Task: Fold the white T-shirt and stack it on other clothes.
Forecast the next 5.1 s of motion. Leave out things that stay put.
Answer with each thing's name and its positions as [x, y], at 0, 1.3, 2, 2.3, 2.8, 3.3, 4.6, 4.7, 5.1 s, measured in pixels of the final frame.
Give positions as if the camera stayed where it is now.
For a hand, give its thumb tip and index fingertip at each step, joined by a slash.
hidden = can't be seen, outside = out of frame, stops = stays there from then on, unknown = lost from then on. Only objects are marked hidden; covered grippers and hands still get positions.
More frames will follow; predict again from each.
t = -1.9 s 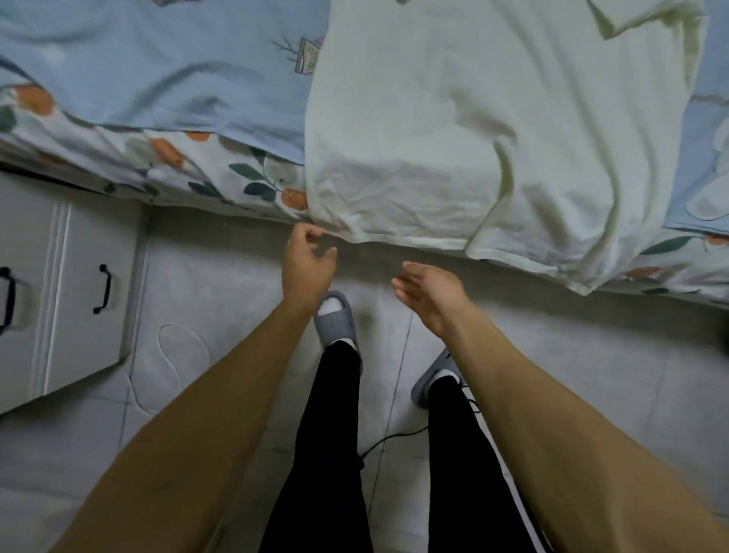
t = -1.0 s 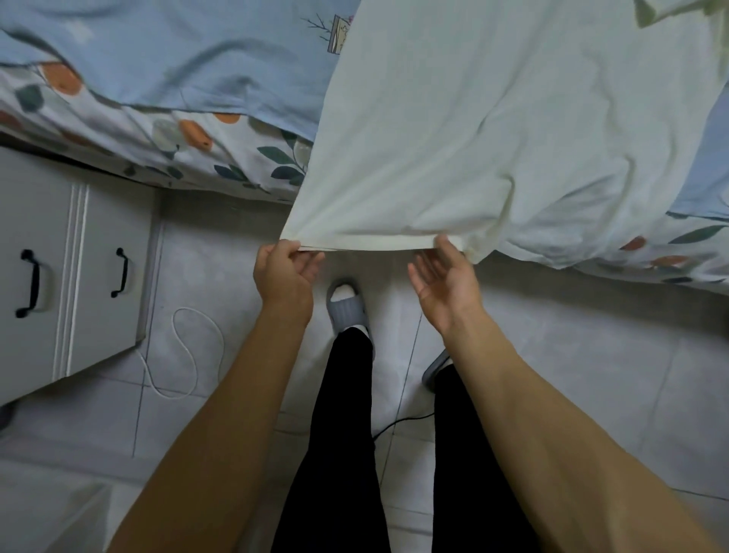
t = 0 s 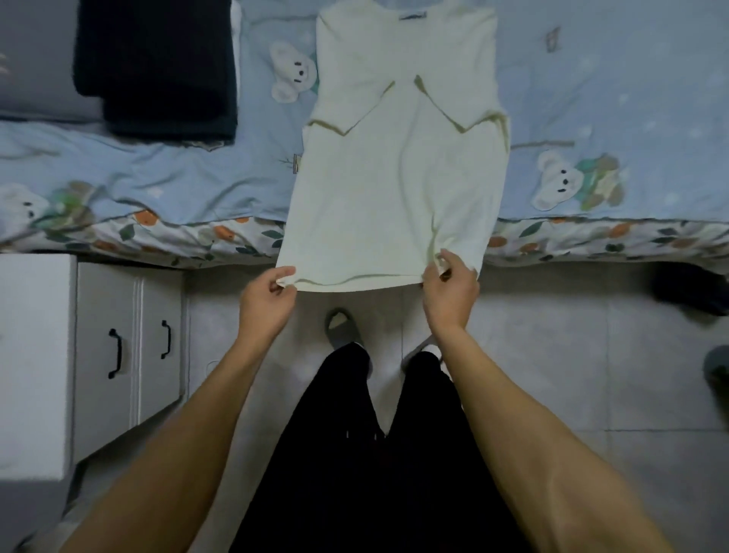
white T-shirt: [399, 154] [387, 67] [391, 77] [401, 76] [414, 85] [410, 73] [430, 58] stops
left hand: [288, 286]/[295, 269] outside [335, 12]/outside [382, 64]/[378, 45] [435, 20]/outside [469, 40]/[466, 13] [462, 142]/[452, 110] [458, 143]/[448, 113] [371, 148]/[376, 107]
right hand: [432, 265]/[444, 244] outside [401, 18]/[414, 6] [434, 71]/[432, 67] [483, 14]/[493, 25] outside/[509, 13] [520, 118]/[523, 133] [521, 118]/[526, 131] [465, 151]/[461, 120]

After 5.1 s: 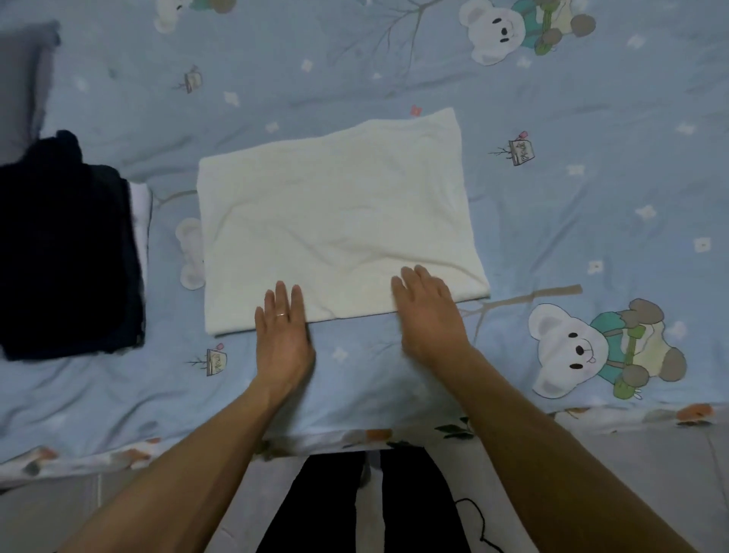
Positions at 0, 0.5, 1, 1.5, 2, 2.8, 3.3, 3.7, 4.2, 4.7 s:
white T-shirt: [339, 226] [314, 226] [143, 444] outside outside [335, 337] [348, 335] [374, 344] [359, 353] [308, 344]
left hand: [293, 336]/[291, 286] [237, 307]/[251, 295] outside outside outside/[38, 543] [344, 294]/[339, 259] [401, 286]/[399, 260] [457, 255]/[472, 252] [356, 265]/[374, 264] [252, 308]/[260, 284]
right hand: [416, 322]/[404, 280] [406, 277]/[401, 277] [410, 349]/[405, 339] outside [548, 550]/[530, 500] [381, 264]/[384, 232] [447, 266]/[470, 246] [466, 342]/[471, 344] [412, 376]/[420, 369] [265, 392]/[282, 385]

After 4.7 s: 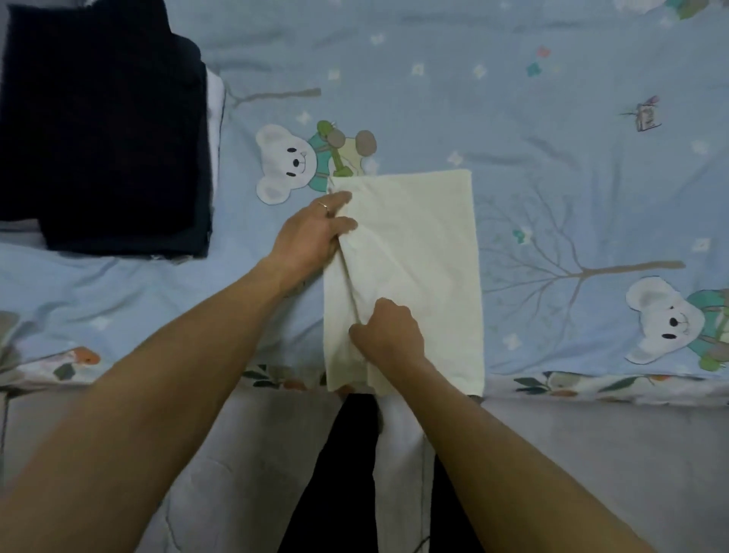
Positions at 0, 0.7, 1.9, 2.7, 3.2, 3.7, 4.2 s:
white T-shirt: [404, 279] [396, 279] [394, 220] [398, 227] [413, 220] [301, 196] outside
left hand: [345, 234]/[354, 210] [311, 320]/[326, 308] [333, 202]/[336, 216] [392, 224]/[379, 177] [391, 237]/[387, 235] [260, 227]/[261, 181] outside
right hand: [358, 322]/[372, 317] [453, 331]/[434, 309] [456, 198]/[458, 219] [435, 224]/[468, 204] [442, 230]/[437, 234] [355, 213]/[364, 178] outside

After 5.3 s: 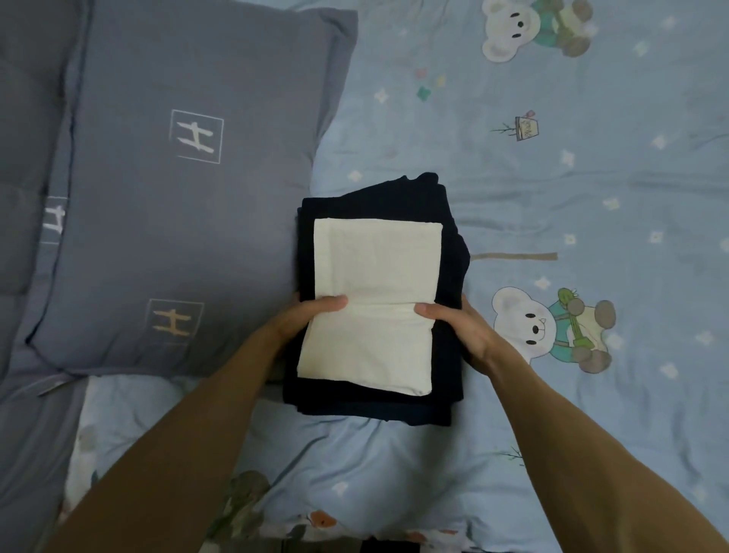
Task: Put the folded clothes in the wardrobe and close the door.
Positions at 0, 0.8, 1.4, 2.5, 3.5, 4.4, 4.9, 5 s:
stack of folded dark clothes: [378, 314] outside hidden hidden hidden hidden hidden hidden
left hand: [354, 302]/[347, 301] outside unknown
right hand: [413, 310]/[426, 284] outside/[347, 537] unknown

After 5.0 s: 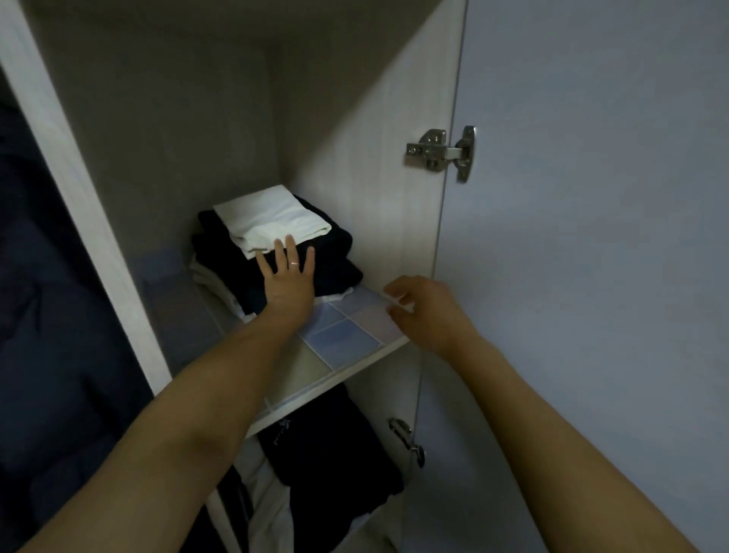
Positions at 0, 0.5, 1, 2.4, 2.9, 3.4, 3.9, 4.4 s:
white T-shirt: [271, 220] [305, 285] [305, 285] hidden hidden hidden hidden hidden
stack of folded dark clothes: [277, 262] [304, 341] [304, 341] hidden hidden hidden hidden hidden
white wardrobe door with black handle: [587, 262] [587, 262] [544, 316] [336, 337] hidden hidden hidden hidden
left hand: [303, 288]/[308, 248] [471, 414]/[495, 405] [609, 513]/[689, 545] [108, 473]/[123, 475] unknown
right hand: [392, 305]/[388, 289] [699, 497]/[681, 494] outside [205, 360]/[230, 396] outside unknown

